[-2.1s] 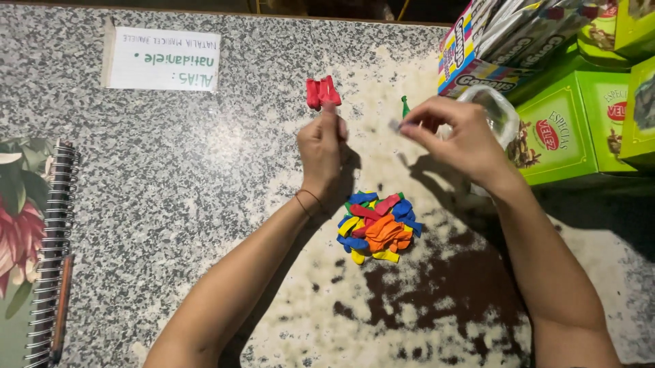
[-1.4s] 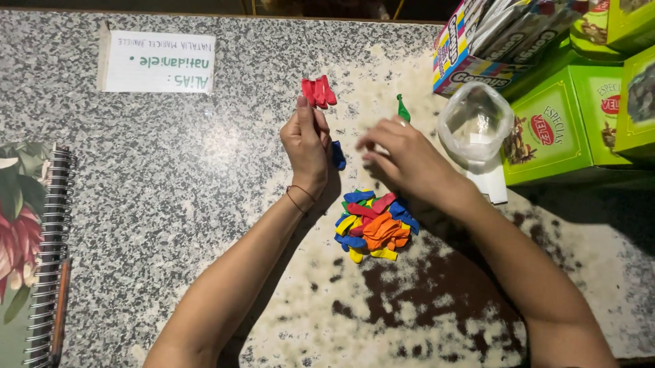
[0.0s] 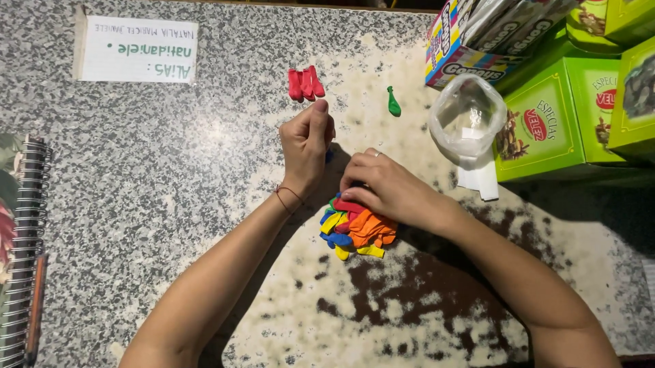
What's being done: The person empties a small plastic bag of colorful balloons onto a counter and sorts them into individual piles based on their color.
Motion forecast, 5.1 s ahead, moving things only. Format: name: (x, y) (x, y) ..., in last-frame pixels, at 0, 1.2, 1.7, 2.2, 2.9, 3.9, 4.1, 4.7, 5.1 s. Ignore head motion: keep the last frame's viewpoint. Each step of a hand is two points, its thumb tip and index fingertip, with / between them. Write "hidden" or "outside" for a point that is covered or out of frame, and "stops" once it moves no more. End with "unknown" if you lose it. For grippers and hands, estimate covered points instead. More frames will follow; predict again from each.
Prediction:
blue balloon: (341, 195) (355, 133) (361, 128) (371, 133) (361, 128) (367, 173) (342, 167) (336, 148) (336, 148)
left hand: (322, 102)/(333, 141) (364, 128)/(358, 149) (366, 132)/(361, 132) (370, 140)/(365, 143) (367, 134)/(360, 135) (270, 89)/(302, 111) (266, 90)/(302, 110) (270, 90)/(307, 115) (285, 94)/(316, 122)
right hand: (341, 196)/(347, 192) (362, 138)/(359, 130) (363, 132)/(363, 120) (377, 121)/(374, 126) (365, 133)/(366, 128) (376, 166)/(375, 161) (353, 166)/(356, 162) (373, 182)/(373, 173) (372, 185)/(379, 177)

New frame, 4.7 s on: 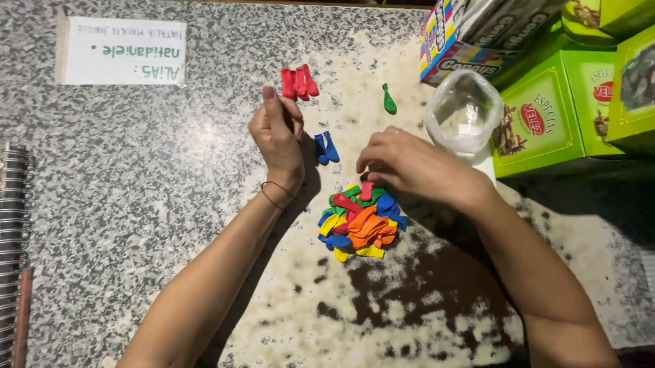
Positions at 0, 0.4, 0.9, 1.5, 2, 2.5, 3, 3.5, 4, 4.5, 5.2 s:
red balloon: (366, 190) (366, 189) (368, 138) (367, 136) (360, 124) (357, 126) (356, 132) (348, 139) (357, 128) (309, 83) (307, 85)
left hand: (263, 92)/(301, 117) (278, 95)/(311, 124) (379, 148)/(375, 134) (364, 129)/(365, 125) (350, 120)/(350, 107) (357, 122)/(356, 132) (351, 119)/(351, 130) (339, 117)/(334, 138) (354, 122)/(350, 137) (361, 139)/(336, 160) (317, 100)/(321, 146)
right hand: (371, 184)/(371, 174) (369, 186)/(376, 178) (382, 136)/(375, 130) (354, 149)/(355, 117) (359, 128)/(354, 116) (357, 126)/(352, 122) (356, 123)/(350, 118) (354, 153)/(348, 151) (361, 128)/(358, 126) (323, 87)/(325, 91) (364, 156)/(359, 141)

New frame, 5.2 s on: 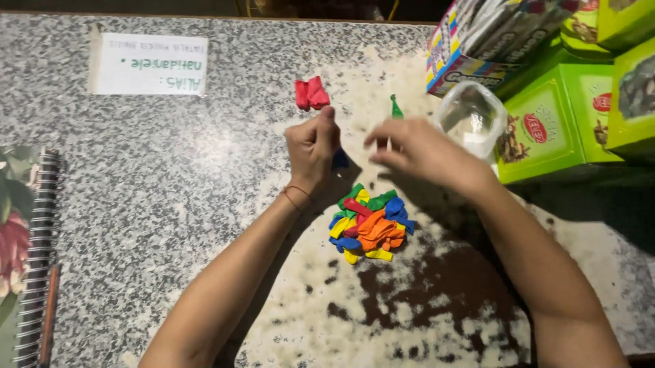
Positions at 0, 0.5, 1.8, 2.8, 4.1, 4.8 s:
green balloon: (382, 199) (378, 204) (380, 146) (379, 147) (415, 129) (410, 108)
left hand: (330, 110)/(333, 152) (330, 111)/(336, 156) (375, 151)/(379, 149) (382, 155)/(369, 157) (367, 138)/(356, 156) (367, 135)/(360, 153)
right hand: (373, 162)/(369, 148) (379, 205)/(383, 198) (378, 153)/(378, 141) (378, 157)/(373, 150) (439, 120)/(433, 116) (407, 160)/(399, 149)

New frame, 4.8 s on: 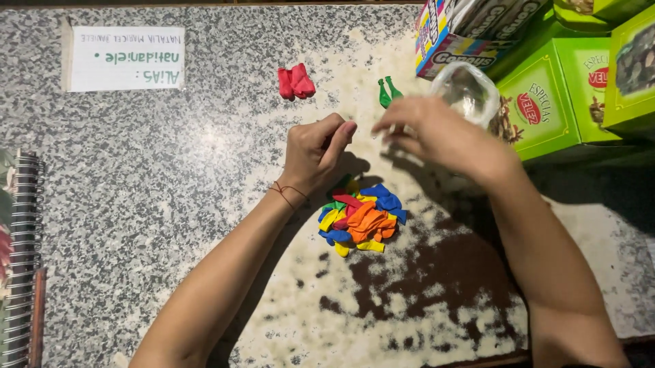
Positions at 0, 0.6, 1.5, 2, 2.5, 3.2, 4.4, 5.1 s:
red balloon: (347, 200) (345, 193) (374, 124) (357, 130) (349, 137) (353, 125) (295, 82) (295, 82)
left hand: (352, 123)/(347, 143) (344, 121)/(345, 144) (353, 130)/(346, 142) (355, 129)/(349, 144) (335, 112)/(332, 136) (364, 126)/(349, 142) (349, 120)/(335, 156) (332, 109)/(328, 153)
right hand: (396, 147)/(387, 136) (343, 192)/(345, 188) (376, 117)/(376, 113) (350, 147)/(347, 138) (354, 163)/(356, 153) (367, 135)/(361, 124) (368, 142)/(365, 128) (341, 184)/(337, 175)

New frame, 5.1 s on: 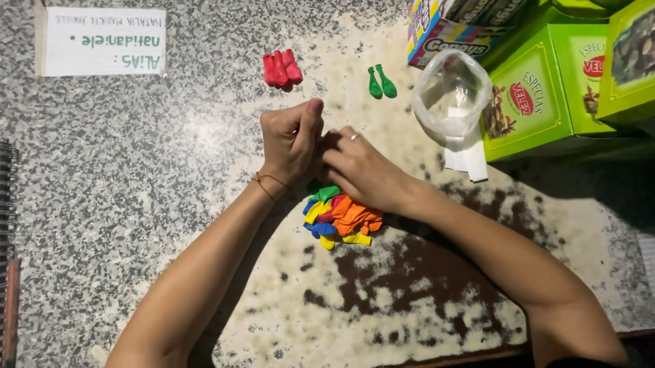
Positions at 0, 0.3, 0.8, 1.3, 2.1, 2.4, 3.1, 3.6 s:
green balloon: (316, 183) (317, 179) (314, 169) (341, 110) (351, 115) (340, 119) (327, 119) (345, 125)
left hand: (314, 98)/(311, 144) (309, 97)/(313, 142) (307, 97)/(312, 142) (342, 116)/(338, 123) (347, 127)/(341, 134) (344, 127)/(338, 135) (307, 95)/(311, 120) (345, 118)/(335, 137)
right hand: (328, 176)/(323, 167) (324, 165)/(326, 161) (320, 164)/(318, 160) (346, 113)/(341, 99) (361, 107)/(356, 106) (342, 111)/(340, 115) (347, 140)/(342, 120) (354, 127)/(347, 122)

